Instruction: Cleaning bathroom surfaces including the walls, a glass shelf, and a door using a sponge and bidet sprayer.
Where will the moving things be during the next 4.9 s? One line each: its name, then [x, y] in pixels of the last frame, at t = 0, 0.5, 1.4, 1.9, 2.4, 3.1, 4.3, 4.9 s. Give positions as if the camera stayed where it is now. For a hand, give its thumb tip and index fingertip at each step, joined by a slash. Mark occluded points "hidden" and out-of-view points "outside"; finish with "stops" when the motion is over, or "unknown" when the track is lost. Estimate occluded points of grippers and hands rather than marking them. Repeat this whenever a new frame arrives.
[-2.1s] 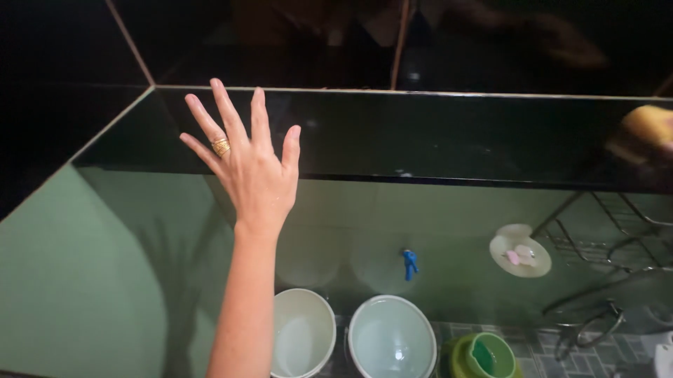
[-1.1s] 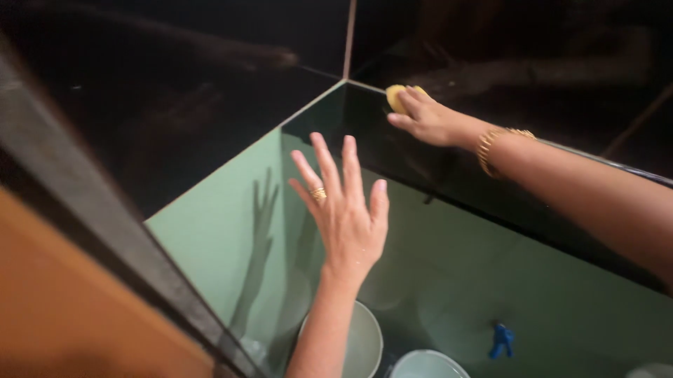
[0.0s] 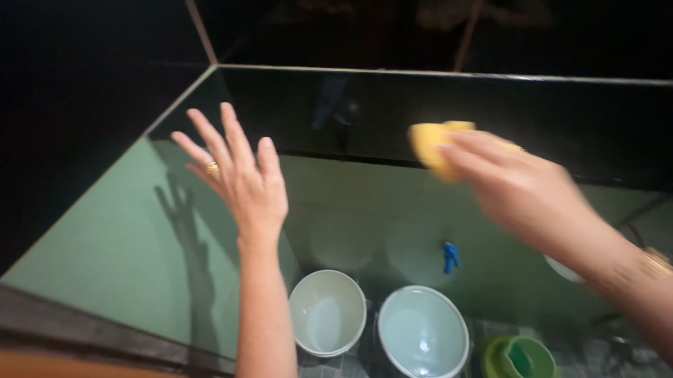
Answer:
yellow sponge: [437, 146] [505, 151] [635, 161] outside outside outside outside outside
left hand: [267, 139]/[227, 105] [298, 141]/[263, 101] [343, 141]/[313, 100] [369, 203]/[340, 160] [623, 350]/[648, 340] outside outside outside

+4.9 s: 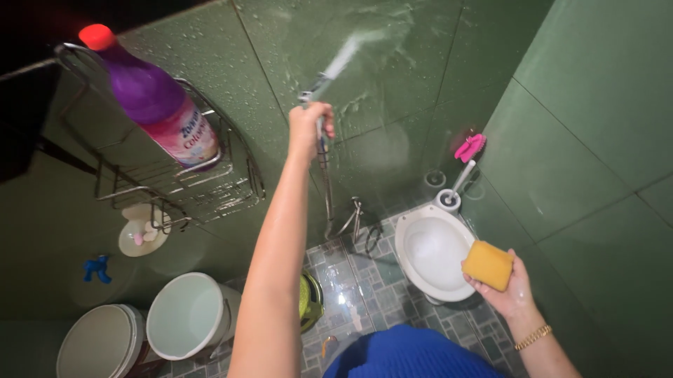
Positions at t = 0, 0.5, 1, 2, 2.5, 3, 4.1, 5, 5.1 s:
yellow sponge: [488, 265] [454, 241] [371, 207] [366, 237] [352, 244] [267, 195] hidden [275, 164] [267, 166]
chrome bidet sprayer: [311, 97] [307, 185] [352, 232] [346, 271] [333, 274] [249, 235] [262, 228] [263, 226] [261, 222]
left hand: [325, 105]/[327, 114] [318, 192]/[320, 199] [358, 247]/[355, 252] [355, 283]/[352, 288] [344, 286]/[341, 291] [269, 242]/[270, 244] [279, 232]/[281, 235] [281, 229]/[282, 232] [281, 226]/[282, 230]
right hand: [511, 251]/[482, 248] [479, 223]/[452, 218] [373, 188]/[365, 185] [362, 222]/[361, 231] [349, 233]/[346, 237] [257, 207]/[260, 185] [262, 173]/[259, 169] [268, 154]/[266, 157] [267, 168]/[267, 166]

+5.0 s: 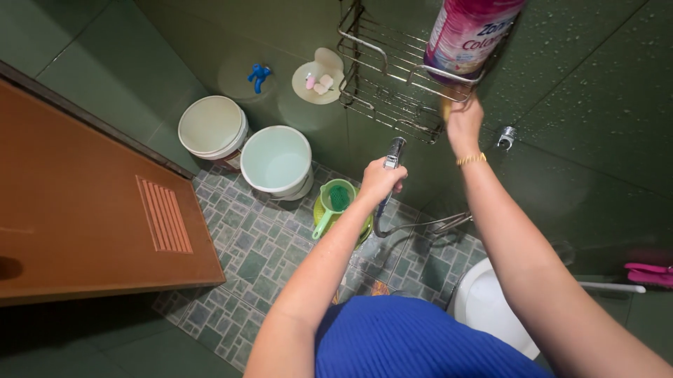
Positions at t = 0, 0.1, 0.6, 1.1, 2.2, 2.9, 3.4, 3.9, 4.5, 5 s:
yellow sponge: [448, 108] [446, 106] hidden hidden [397, 67] [389, 105] [403, 116] [388, 89] [397, 107] [404, 121]
chrome bidet sprayer: [394, 155] [397, 151] [387, 135] [346, 106] [343, 84] [359, 86] [361, 90] [360, 88] [348, 84] [345, 82]
left hand: [404, 171]/[401, 173] [406, 168]/[404, 172] [397, 149]/[395, 154] [358, 120]/[357, 127] [358, 84]/[352, 89] [368, 94]/[360, 91] [362, 98]/[360, 90] [362, 95]/[358, 88] [353, 92]/[347, 83] [349, 91]/[345, 81]
right hand: [453, 94]/[447, 95] [445, 109]/[444, 106] [414, 119]/[418, 126] [377, 88]/[375, 87] [385, 69]/[396, 60] [393, 109]/[392, 97] [405, 109]/[404, 114] [386, 89]/[394, 82] [437, 115]/[441, 115] [403, 123]/[403, 119]

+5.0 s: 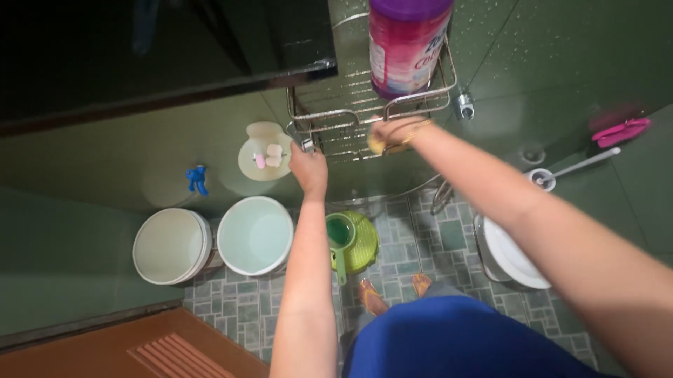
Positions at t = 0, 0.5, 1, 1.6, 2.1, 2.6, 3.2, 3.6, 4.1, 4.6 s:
yellow sponge: [377, 142] [436, 92] [493, 122] [482, 133] [484, 135] [455, 142] [460, 162] [470, 168] [484, 178] [492, 185]
chrome bidet sprayer: [304, 142] [299, 138] [381, 171] [381, 150] [379, 142] [445, 172] [473, 186] [466, 183] [452, 162] [467, 182]
left hand: [313, 148]/[303, 141] [317, 134]/[301, 135] [397, 178]/[386, 181] [395, 157]/[395, 168] [392, 147]/[391, 157] [465, 187]/[456, 198] [477, 199]/[473, 211] [480, 196]/[472, 203] [479, 156]/[470, 163] [420, 135]/[427, 133]
right hand: [378, 144]/[374, 140] [441, 98]/[442, 86] [520, 108]/[491, 100] [504, 114]/[476, 116] [507, 115]/[478, 119] [484, 110]/[446, 122] [451, 162]/[443, 156] [455, 151]/[459, 167] [475, 184]/[461, 174] [482, 203]/[469, 197]

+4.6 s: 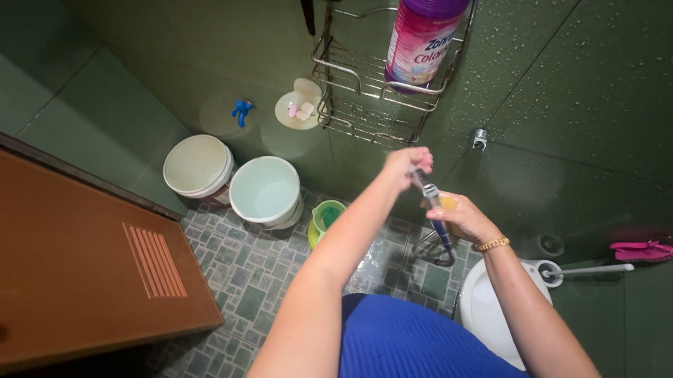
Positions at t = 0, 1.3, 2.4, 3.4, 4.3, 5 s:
yellow sponge: [448, 203] [504, 208] [477, 184] [444, 151] [496, 191] [457, 252]
chrome bidet sprayer: [429, 191] [493, 172] [456, 167] [414, 120] [472, 159] [434, 238]
left hand: [420, 148]/[428, 151] [394, 138]/[391, 137] [435, 121]/[443, 117] [359, 91]/[354, 83] [375, 100]/[378, 99] [398, 194]/[401, 194]
right hand: [431, 212]/[427, 206] [491, 188]/[478, 185] [462, 188]/[456, 174] [422, 144]/[412, 141] [474, 185]/[466, 175] [437, 258]/[436, 247]

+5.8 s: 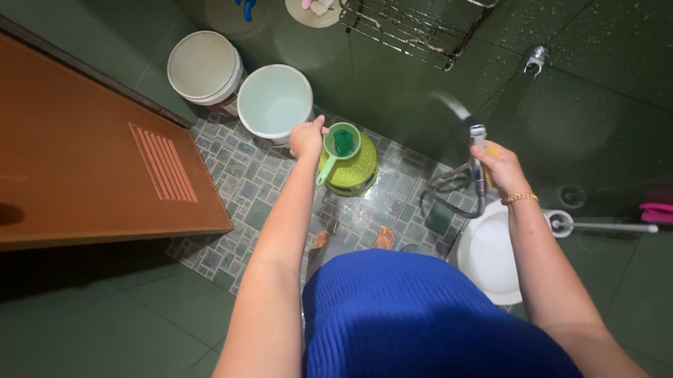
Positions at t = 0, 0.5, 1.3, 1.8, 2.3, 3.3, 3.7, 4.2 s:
yellow sponge: [492, 158] [428, 163] [417, 144] [417, 151] [416, 155] [429, 165] hidden hidden
chrome bidet sprayer: [477, 133] [420, 141] [384, 126] [393, 146] [395, 154] [382, 147] [375, 145] [377, 144]
left hand: [322, 118]/[324, 129] [401, 157]/[396, 144] [391, 139]/[386, 140] [388, 156]/[382, 153] [388, 158]/[382, 158] [379, 158]/[375, 156] stops
right hand: [470, 149]/[469, 144] [412, 159]/[420, 149] [443, 128]/[428, 122] [429, 133]/[432, 128] [422, 134]/[414, 133] [429, 145]/[432, 135] [457, 114]/[442, 142] [494, 94]/[487, 115]

